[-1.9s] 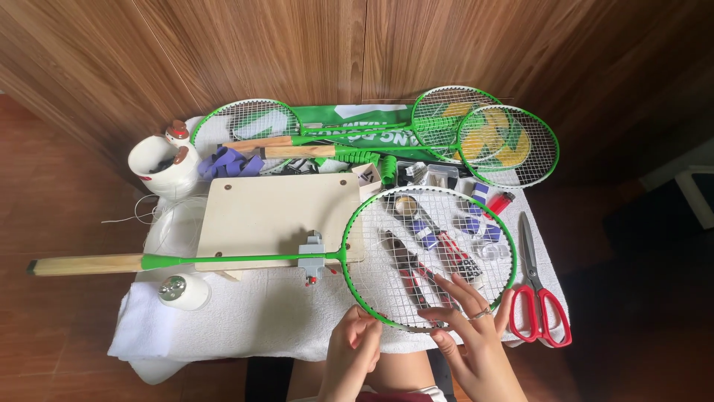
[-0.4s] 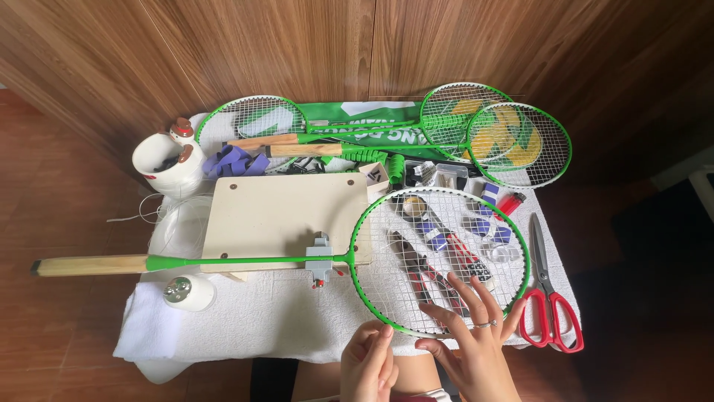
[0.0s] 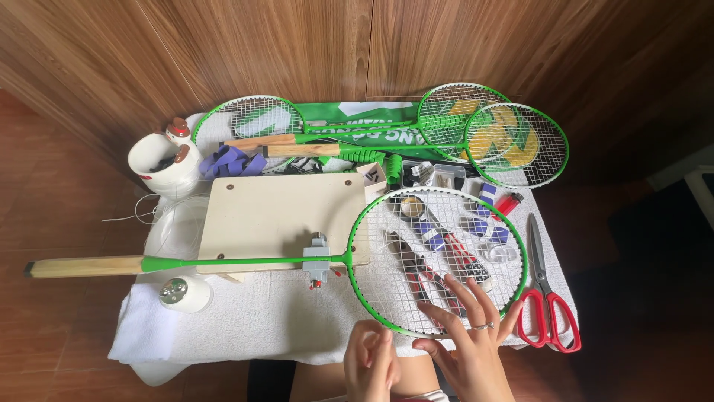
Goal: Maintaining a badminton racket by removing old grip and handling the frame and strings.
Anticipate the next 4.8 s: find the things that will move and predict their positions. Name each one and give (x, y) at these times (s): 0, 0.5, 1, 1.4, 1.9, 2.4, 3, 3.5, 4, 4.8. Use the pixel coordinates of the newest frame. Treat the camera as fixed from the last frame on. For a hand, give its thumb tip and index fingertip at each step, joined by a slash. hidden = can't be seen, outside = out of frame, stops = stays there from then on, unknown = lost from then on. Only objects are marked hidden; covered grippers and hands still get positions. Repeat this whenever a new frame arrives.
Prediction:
white racket string: (388, 329) (386, 330) (385, 327) (388, 328) (386, 331) (379, 339) (385, 348) (387, 345) (380, 349) (392, 199)
left hand: (389, 332)/(386, 331) (385, 332)/(381, 333) (387, 332)/(391, 331) (385, 330)/(388, 330) (384, 343)/(386, 341) (364, 354)/(373, 364) (375, 359)/(388, 359) (368, 334)/(384, 347) (289, 382)/(299, 383) (356, 225)/(356, 217)
right hand: (414, 344)/(424, 307) (414, 344)/(426, 307) (414, 343)/(423, 308) (415, 340)/(419, 311) (413, 339)/(421, 316) (412, 345)/(421, 328) (414, 343)/(422, 327) (412, 337)/(420, 320) (472, 299)/(479, 270) (398, 196)/(397, 195)

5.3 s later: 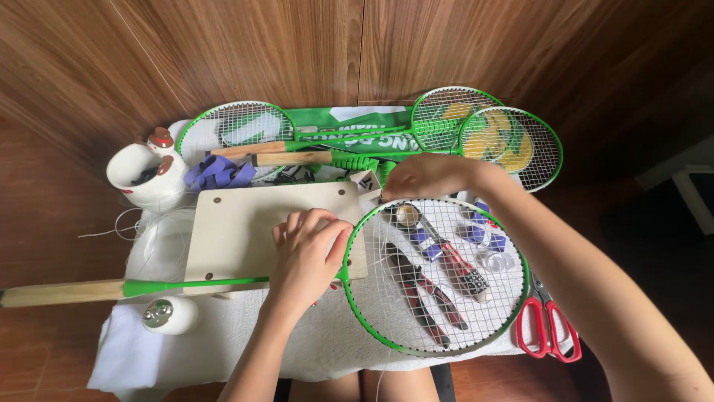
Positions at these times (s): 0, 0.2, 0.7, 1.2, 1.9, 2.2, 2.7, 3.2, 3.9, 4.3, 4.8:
white racket string: (385, 203) (384, 203) (380, 370) (374, 383) (370, 387) (351, 389) (339, 386) (333, 387) (377, 349) stops
left hand: (346, 239)/(346, 233) (346, 237)/(345, 229) (343, 238)/(341, 225) (406, 374)/(408, 365) (400, 345)/(409, 364) (397, 343)/(410, 371) (390, 339)/(395, 346) (386, 350)/(391, 355) (379, 356)/(371, 315) (381, 346)/(374, 318) (374, 338)/(380, 322)
right hand: (388, 191)/(383, 192) (385, 198)/(386, 200) (405, 199)/(397, 186) (476, 346)/(469, 326) (425, 370)/(431, 347) (434, 357)/(433, 347) (436, 359)/(433, 349) (450, 358)/(437, 352) (463, 335)/(453, 330) (459, 343)/(454, 326) (463, 315)/(466, 298)

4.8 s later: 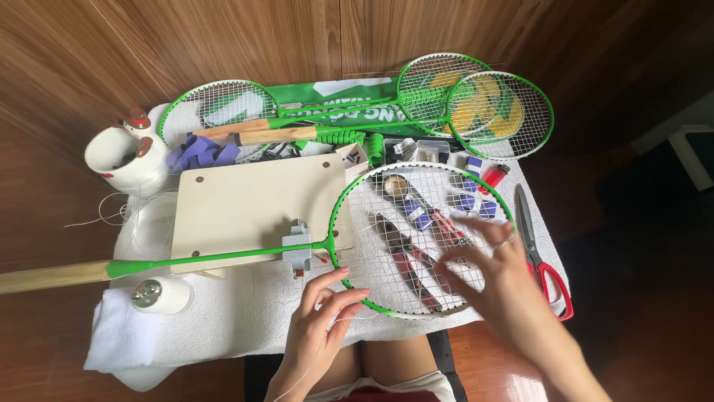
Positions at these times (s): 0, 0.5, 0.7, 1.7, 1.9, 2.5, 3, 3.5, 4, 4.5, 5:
white racket string: (363, 318) (398, 169) (396, 166) (396, 165) (395, 158) (445, 80) (370, 154) (402, 166) (407, 168) (396, 165) (385, 175)
left hand: (359, 309)/(363, 293) (357, 309)/(362, 296) (356, 310)/(361, 297) (354, 310)/(361, 301) (356, 309)/(363, 299) (307, 282)/(306, 256) (310, 205)/(311, 202) (303, 203)/(302, 205) (304, 201)/(303, 210) (330, 196)/(326, 195) (349, 197)/(345, 194)
right hand: (442, 279)/(445, 263) (405, 164)/(402, 164) (398, 163)/(400, 165) (403, 164)/(401, 158) (396, 149)/(395, 147) outside (373, 153)/(353, 138) (407, 166)/(406, 171) (418, 173)/(414, 169) (400, 164)/(394, 162) (391, 176)/(388, 172)

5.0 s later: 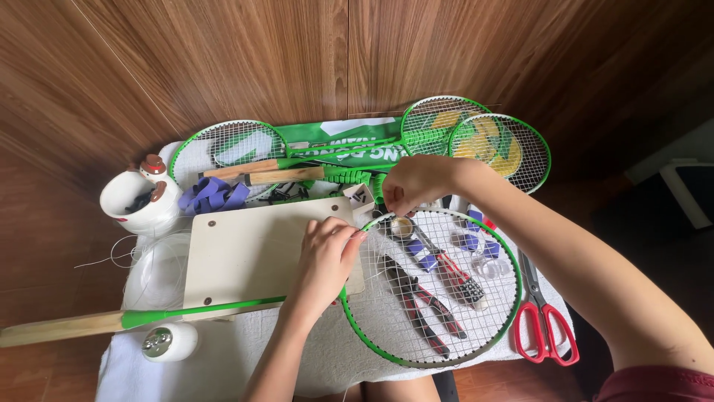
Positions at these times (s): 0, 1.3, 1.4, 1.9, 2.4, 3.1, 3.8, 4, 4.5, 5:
white racket string: (395, 212) (388, 211) (382, 208) (392, 210) (389, 206) (388, 190) (388, 206) (410, 157) (341, 395) (341, 395)
right hand: (401, 215)/(398, 211) (397, 213)/(396, 208) (397, 209)/(399, 200) (396, 215)/(396, 207) (393, 207)/(391, 203) (387, 185)/(392, 170) (390, 208)/(392, 209) (425, 129)/(423, 113) (410, 272)/(397, 262) (474, 314)/(430, 284)

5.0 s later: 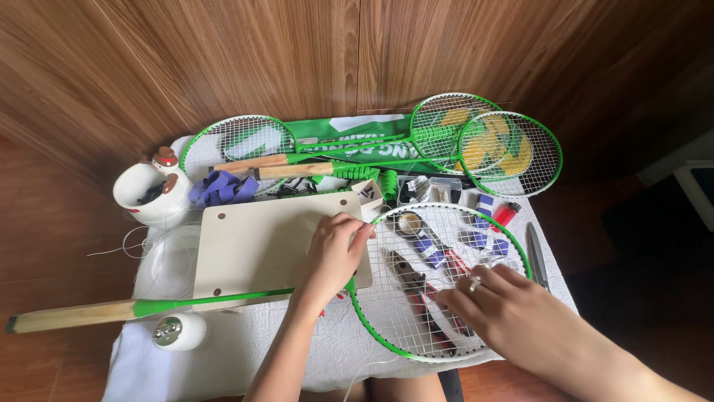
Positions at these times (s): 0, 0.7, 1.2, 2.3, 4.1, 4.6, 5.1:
white racket string: (363, 369) (363, 369) (363, 369) (392, 373) hidden hidden hidden
left hand: (370, 229)/(368, 232) (367, 224)/(366, 227) (285, 289)/(291, 281) (434, 359)/(439, 356) unknown
right hand: (484, 314)/(440, 283) (462, 301)/(464, 274) (499, 376)/(479, 357) (445, 367)/(443, 341) (461, 355)/(442, 339) (459, 353)/(440, 337) (438, 365)/(427, 369)

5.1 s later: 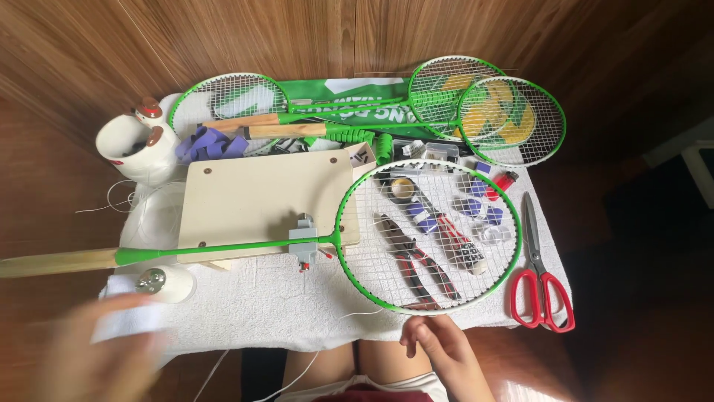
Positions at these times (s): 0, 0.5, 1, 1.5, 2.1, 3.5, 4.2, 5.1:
white racket string: hidden (361, 306) (369, 306) (381, 313) (389, 309) (333, 183) stops
right hand: (420, 328)/(409, 332) (415, 321)/(407, 327) (416, 320)/(407, 318) (419, 320)/(408, 323) (418, 320)/(408, 323) (386, 250)/(389, 238) (424, 276)/(401, 273) (425, 283)/(403, 281)

